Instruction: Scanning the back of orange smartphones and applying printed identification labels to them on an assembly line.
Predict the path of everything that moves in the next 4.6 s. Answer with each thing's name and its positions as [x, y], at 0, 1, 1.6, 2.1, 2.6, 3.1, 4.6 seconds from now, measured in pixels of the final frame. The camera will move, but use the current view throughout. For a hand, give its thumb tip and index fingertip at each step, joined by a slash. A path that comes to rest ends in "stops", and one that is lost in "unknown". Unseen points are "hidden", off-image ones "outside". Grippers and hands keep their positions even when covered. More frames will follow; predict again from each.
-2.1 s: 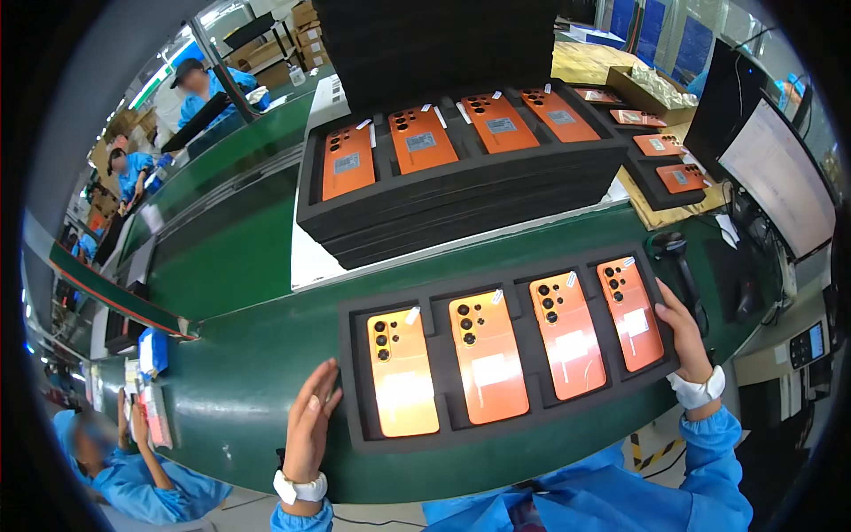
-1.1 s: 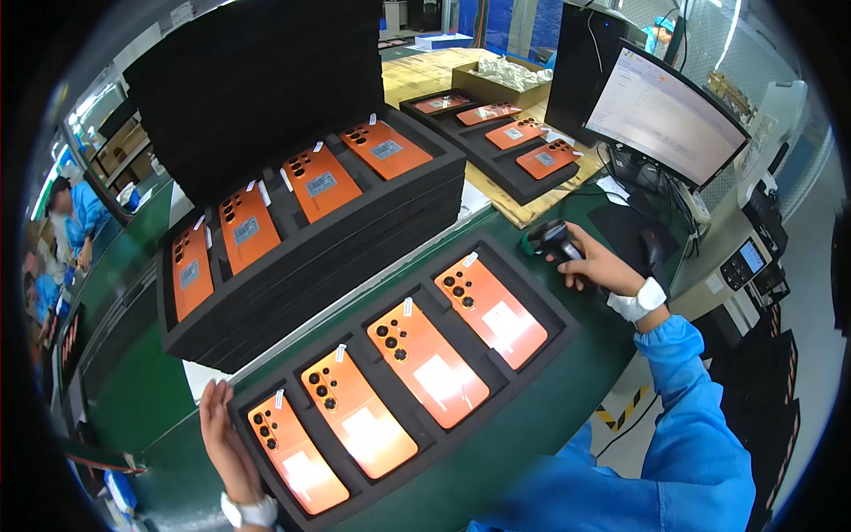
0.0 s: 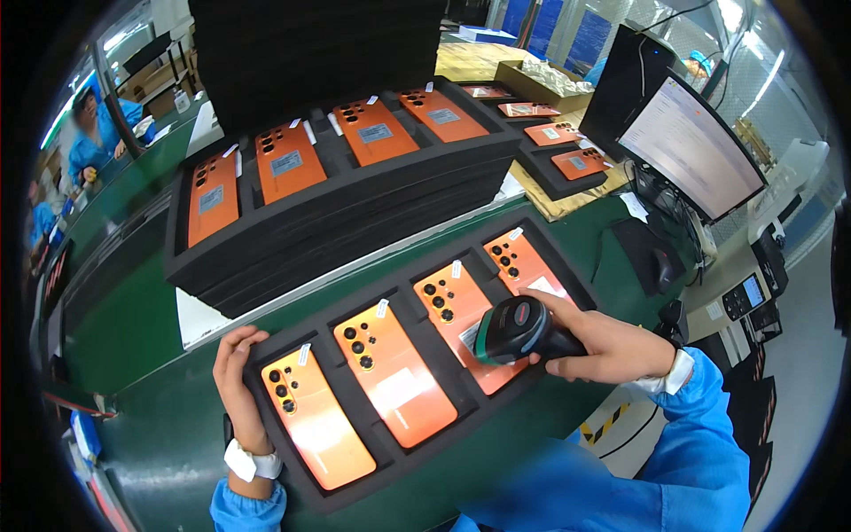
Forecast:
black handheld barcode scanner: [529, 332] [399, 403] [599, 237] stops
left hand: [240, 342]/[255, 331] [257, 346]/[265, 329] [255, 344]/[269, 336] [246, 372]/[259, 345] [230, 390]/[220, 355] [245, 387]/[234, 326] [247, 365]/[237, 320]
right hand: [553, 371]/[523, 290] [436, 423]/[381, 351] [592, 256]/[600, 213] [559, 241]/[554, 211] [544, 270]/[532, 248] [511, 236]/[494, 231] [513, 239]/[499, 235]

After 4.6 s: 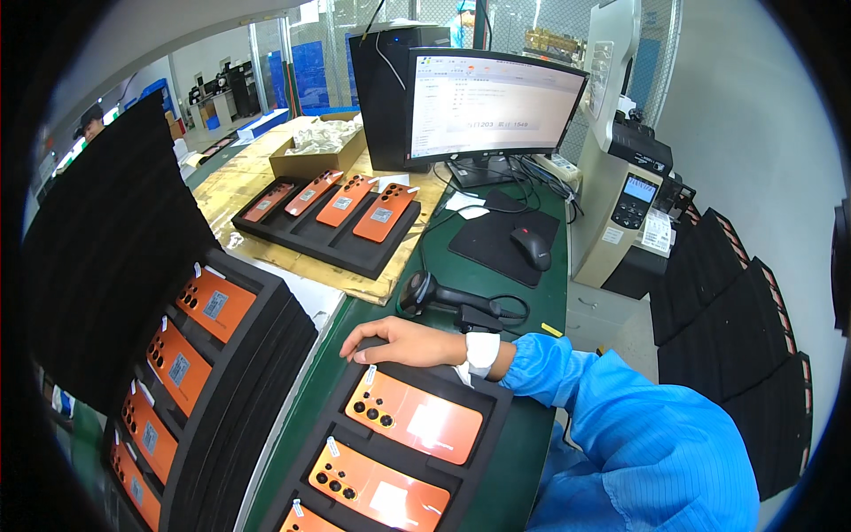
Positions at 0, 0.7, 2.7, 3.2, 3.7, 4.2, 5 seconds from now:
left hand: outside outside outside outside outside outside [235, 517]/[197, 510]

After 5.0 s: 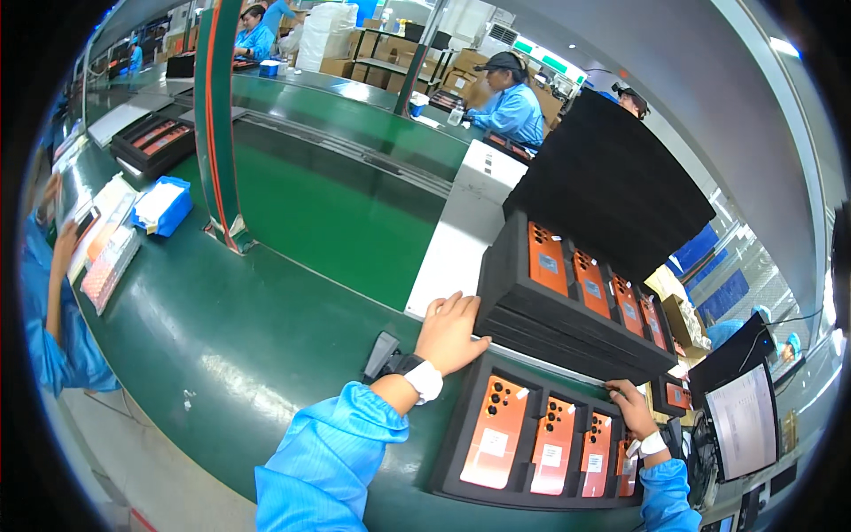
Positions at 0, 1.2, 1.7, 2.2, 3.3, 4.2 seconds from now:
strip of printed labels: outside outside outside outside [635, 491] [652, 466]
left hand: [487, 339]/[475, 297] [452, 334]/[464, 307] [454, 320]/[451, 290] [441, 318]/[432, 290] [576, 472]/[569, 467] [612, 470]/[596, 464]
right hand: [614, 395]/[609, 386] outside outside outside [605, 512]/[587, 494] [633, 475]/[626, 468]

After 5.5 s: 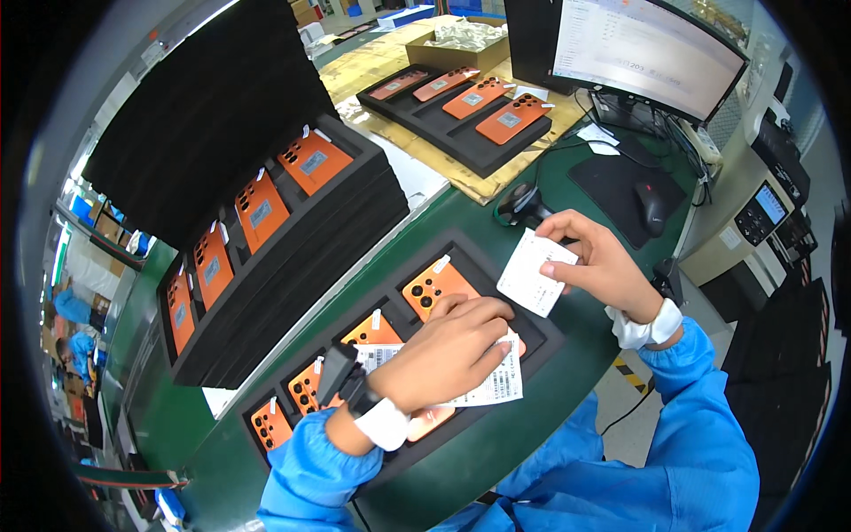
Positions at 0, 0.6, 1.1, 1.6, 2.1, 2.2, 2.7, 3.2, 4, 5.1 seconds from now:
strip of printed labels: [459, 372] [447, 390] [436, 380] [377, 420] [388, 426] [388, 428] [396, 404] [419, 432] [406, 444] [391, 395]
white barcode label: [536, 273] [455, 284] hidden hidden hidden hidden hidden hidden hidden hidden
white barcode label: hidden hidden hidden hidden hidden hidden [440, 369] [472, 313] [400, 334] hidden
orange smartphone: [449, 295] [439, 322] [412, 327] stops
orange smartphone: [376, 340] [376, 340] [376, 340] [376, 340] [376, 340] [376, 340] [376, 340] [393, 352] [366, 359] [393, 375]
left hand: [507, 348]/[506, 337] [466, 379]/[457, 375] [439, 379]/[421, 368] [385, 407]/[375, 390] [398, 408]/[390, 386] [399, 406]/[390, 386] [389, 391]/[383, 390] [440, 397]/[447, 388] [406, 431]/[410, 420] [396, 400]/[386, 391]
right hand: [544, 271]/[536, 243] [483, 296]/[470, 273] [469, 360]/[453, 336] [408, 394]/[404, 375] [400, 387]/[410, 377] [400, 386]/[409, 375] [422, 358]/[427, 351] [477, 305]/[466, 282] [427, 370]/[401, 340] [415, 392]/[433, 376]

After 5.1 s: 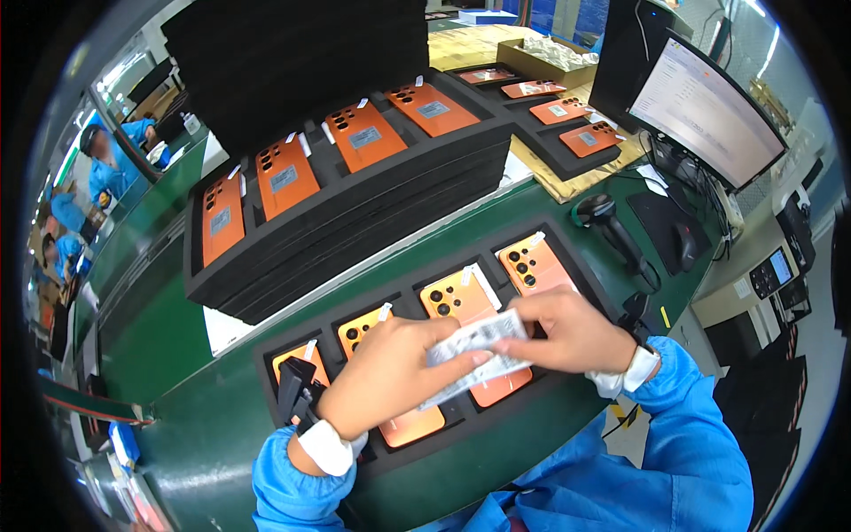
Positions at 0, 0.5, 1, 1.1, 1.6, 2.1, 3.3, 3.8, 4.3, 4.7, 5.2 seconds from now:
strip of printed labels: [468, 356] [465, 372] [476, 361] [466, 354] [423, 434] [383, 449] [362, 335] [370, 340] [367, 342] [315, 373] [311, 348]
white barcode label: hidden hidden hidden [510, 339] [514, 313] [389, 334] hidden hidden hidden hidden hidden
orange smartphone: [386, 372] [386, 372] [386, 372] [386, 372] [380, 361] [355, 368] [386, 382] stops
orange smartphone: [302, 371] [302, 371] [302, 371] [302, 371] [302, 371] [302, 371] [302, 371] [302, 404] [297, 405] [283, 414] [296, 423]
left hand: [480, 359]/[459, 352] [472, 359]/[464, 348] [466, 348]/[460, 343] [463, 345]/[453, 343] [430, 409]/[432, 396] [380, 432]/[380, 425] [290, 370]/[307, 365] [328, 406]/[341, 397] [345, 417]/[340, 405] [339, 441]/[312, 409] [336, 431]/[317, 402]
right hand: [498, 355]/[512, 343] [480, 344]/[482, 336] [487, 323]/[490, 321] [492, 318]/[492, 316] [518, 300]/[511, 283] [428, 349]/[416, 316] [391, 338]/[379, 329] [401, 342]/[386, 328] [395, 346]/[385, 330] [334, 391]/[333, 371] [340, 422]/[325, 381]

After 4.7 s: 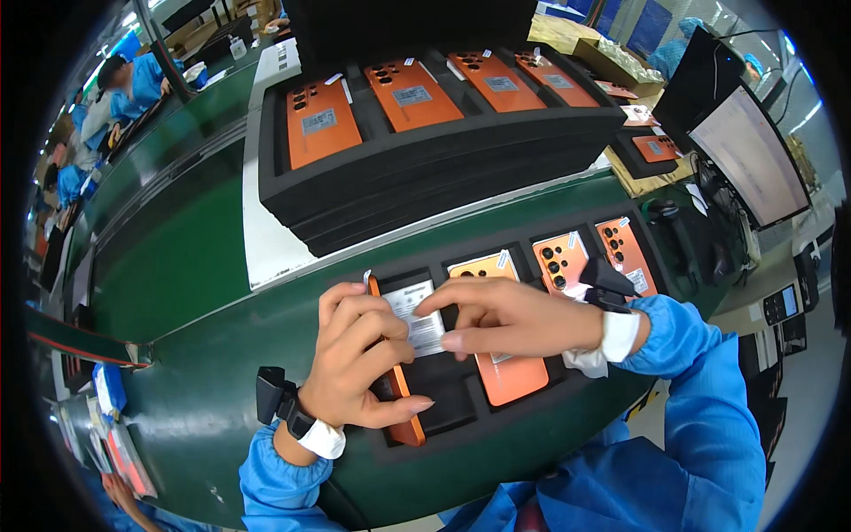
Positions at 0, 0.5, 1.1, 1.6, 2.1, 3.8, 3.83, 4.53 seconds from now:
black foam phone tray: [543, 317] [543, 317] [534, 316] [582, 215] [455, 78] stops
black handheld barcode scanner: [669, 229] [669, 229] [669, 229] [669, 229] [669, 229] [571, 327] [569, 325] [561, 309]
strip of printed labels: [415, 319] [405, 291] hidden hidden hidden hidden hidden hidden
orange smartphone: [395, 366] [397, 378] [301, 107] stops
left hand: [432, 401]/[403, 361] [428, 388]/[411, 354] [373, 427]/[347, 388] [251, 401]/[222, 309] [226, 240]/[217, 213] [404, 292]/[394, 281] [405, 292]/[396, 281] [414, 303]/[412, 281]
right hand: [446, 340]/[430, 319] [428, 379]/[415, 330] [652, 293]/[652, 254] [717, 208]/[692, 164] [658, 140]/[646, 124] [599, 351]/[569, 285] [597, 349]/[567, 282] [592, 331]/[565, 263]

